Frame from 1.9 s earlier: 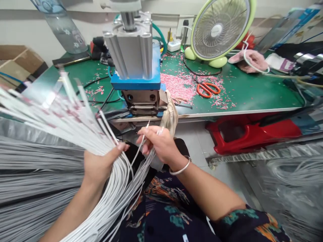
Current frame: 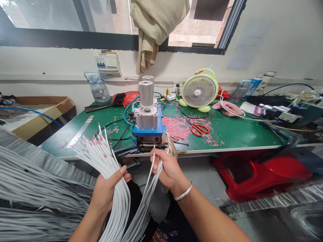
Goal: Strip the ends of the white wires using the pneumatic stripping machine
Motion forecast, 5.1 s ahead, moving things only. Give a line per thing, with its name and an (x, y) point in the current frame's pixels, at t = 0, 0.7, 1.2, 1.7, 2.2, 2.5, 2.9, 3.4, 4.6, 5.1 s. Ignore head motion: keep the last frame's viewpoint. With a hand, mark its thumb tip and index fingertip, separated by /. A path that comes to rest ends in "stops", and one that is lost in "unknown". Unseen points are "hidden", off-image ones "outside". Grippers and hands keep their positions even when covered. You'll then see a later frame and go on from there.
large bundle of white wires: (119, 185) (124, 188) (120, 186) (126, 190) (117, 186) (121, 188) (126, 190) (115, 180) (118, 186) (124, 190)
small bunch of stripped white wires: (147, 194) (148, 201) (150, 195) (144, 201) (147, 195) (150, 198) (144, 202) (147, 198) (150, 197) (150, 194)
left hand: (125, 168)/(121, 166) (136, 173)/(132, 172) (127, 168)/(124, 164) (138, 180)/(137, 177) (124, 168)/(119, 165) (129, 172)/(124, 168) (137, 174)/(134, 171) (116, 156)/(114, 155) (118, 162)/(115, 161) (134, 175)/(127, 173)
right hand: (153, 149)/(151, 155) (145, 159)/(143, 165) (153, 152)/(152, 159) (141, 161)/(139, 167) (152, 148)/(150, 156) (150, 158)/(150, 166) (140, 169)/(139, 176) (153, 146)/(151, 151) (152, 147)/(149, 154) (149, 163)/(145, 167)

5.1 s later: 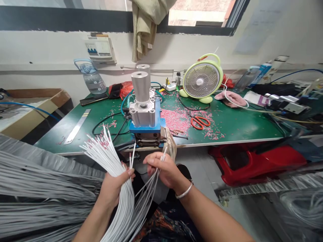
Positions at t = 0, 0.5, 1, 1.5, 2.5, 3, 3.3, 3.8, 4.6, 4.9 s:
large bundle of white wires: (124, 185) (120, 182) (122, 182) (118, 178) (127, 179) (112, 169) (116, 175) (127, 187) (121, 183) (125, 186)
small bunch of stripped white wires: (149, 190) (146, 185) (148, 187) (147, 185) (143, 195) (147, 184) (147, 190) (145, 192) (146, 189) (146, 189)
left hand: (133, 171)/(127, 168) (126, 165)/(120, 163) (130, 166)/(125, 162) (123, 159)/(118, 156) (134, 162)/(132, 156) (108, 145)/(105, 144) (116, 154)/(115, 150) (138, 175)/(132, 174) (128, 167)/(123, 165) (135, 172)/(131, 168)
right hand: (148, 160)/(144, 163) (151, 144)/(147, 150) (150, 158)/(149, 165) (151, 147)/(148, 152) (137, 164)/(135, 173) (152, 143)/(152, 150) (149, 156)/(150, 162) (141, 163)/(139, 164) (147, 155)/(146, 164) (147, 157)/(147, 164)

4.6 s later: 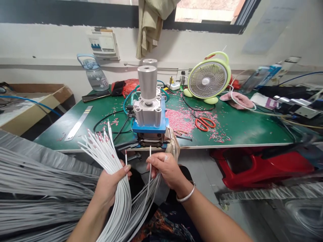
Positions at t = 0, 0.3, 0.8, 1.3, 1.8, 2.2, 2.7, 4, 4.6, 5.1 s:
large bundle of white wires: (122, 185) (125, 188) (120, 182) (119, 180) (129, 191) (117, 184) (126, 184) (128, 189) (116, 182) (126, 185)
small bunch of stripped white wires: (148, 193) (148, 192) (148, 188) (149, 191) (149, 194) (149, 186) (149, 193) (147, 193) (147, 187) (146, 196)
left hand: (129, 167)/(124, 166) (136, 173)/(133, 169) (129, 165)/(124, 161) (125, 162)/(121, 159) (140, 179)/(133, 177) (122, 165)/(114, 162) (135, 170)/(131, 170) (138, 175)/(136, 173) (125, 163)/(121, 161) (138, 171)/(134, 171)
right hand: (150, 156)/(149, 165) (150, 158)/(149, 165) (151, 149)/(147, 153) (154, 151)/(152, 160) (146, 156)/(142, 162) (154, 143)/(149, 148) (150, 160)/(147, 165) (147, 160)/(143, 164) (153, 147)/(151, 153) (142, 162)/(139, 169)

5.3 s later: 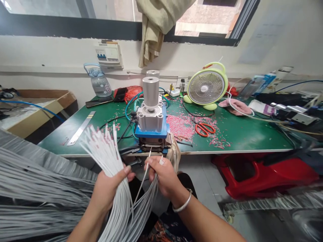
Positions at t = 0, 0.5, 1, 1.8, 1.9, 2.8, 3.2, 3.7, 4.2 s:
large bundle of white wires: (121, 187) (114, 181) (125, 190) (120, 190) (122, 191) (120, 193) (122, 196) (119, 191) (122, 193)
small bunch of stripped white wires: (147, 200) (150, 191) (151, 200) (150, 198) (150, 202) (151, 192) (151, 198) (150, 197) (149, 200)
left hand: (130, 167)/(125, 165) (115, 155)/(111, 154) (133, 172)/(127, 168) (123, 169)/(121, 165) (130, 173)/(126, 171) (127, 175)/(122, 173) (136, 182)/(129, 184) (128, 173)/(123, 173) (132, 179)/(128, 175)
right hand: (149, 157)/(145, 165) (156, 147)/(156, 154) (154, 164)/(151, 170) (156, 155)/(154, 163) (156, 163)/(153, 171) (156, 148)/(152, 153) (152, 163)/(149, 167) (155, 149)/(152, 157) (155, 163)/(150, 173)

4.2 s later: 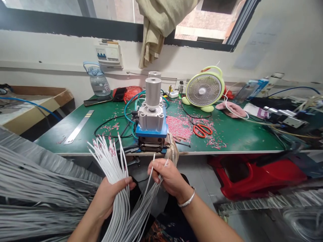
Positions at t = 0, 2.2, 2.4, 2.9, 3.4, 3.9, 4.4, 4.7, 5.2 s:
large bundle of white wires: (121, 193) (119, 206) (119, 211) (115, 213) (100, 201) (117, 184) (122, 198) (127, 204) (111, 193)
small bunch of stripped white wires: (148, 198) hidden hidden hidden (136, 214) stops
small bunch of stripped white wires: hidden hidden hidden hidden (133, 188) (142, 174) (146, 188) (146, 187) (144, 183)
left hand: (130, 179)/(127, 175) (126, 183)/(121, 180) (118, 194)/(125, 179) (123, 196)/(122, 190) (101, 178)/(95, 174) (114, 160)/(115, 157) (129, 182)/(126, 179) (140, 197)/(137, 196) (112, 175)/(109, 172)
right hand: (154, 162)/(149, 173) (129, 214)/(122, 202) (116, 215)/(108, 218) (129, 205)/(126, 204) (148, 160)/(143, 168) (154, 149)/(151, 154) (152, 168)/(147, 178) (145, 167)/(140, 165) (154, 147)/(149, 151)

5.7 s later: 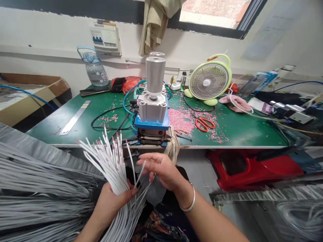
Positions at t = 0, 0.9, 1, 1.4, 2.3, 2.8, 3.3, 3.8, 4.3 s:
large bundle of white wires: (124, 198) (112, 195) (113, 196) (126, 196) (119, 190) (116, 189) (116, 186) (122, 189) (113, 178)
small bunch of stripped white wires: (145, 187) (147, 178) (148, 182) (147, 192) (148, 187) (148, 185) (148, 188) (146, 191) (147, 185)
left hand: (136, 189)/(130, 187) (119, 179)/(111, 175) (123, 179)/(114, 176) (137, 187)/(133, 185) (128, 173)/(123, 171) (124, 171)/(121, 169) (124, 168)/(119, 164) (130, 171)/(129, 170) (119, 153)/(114, 151)
right hand: (144, 164)/(140, 160) (154, 145)/(150, 149) (151, 151)/(148, 157) (141, 162)/(138, 168) (149, 159)/(149, 168) (150, 146)/(147, 151) (147, 156)/(148, 161) (142, 165)/(143, 166) (151, 145)/(149, 150)

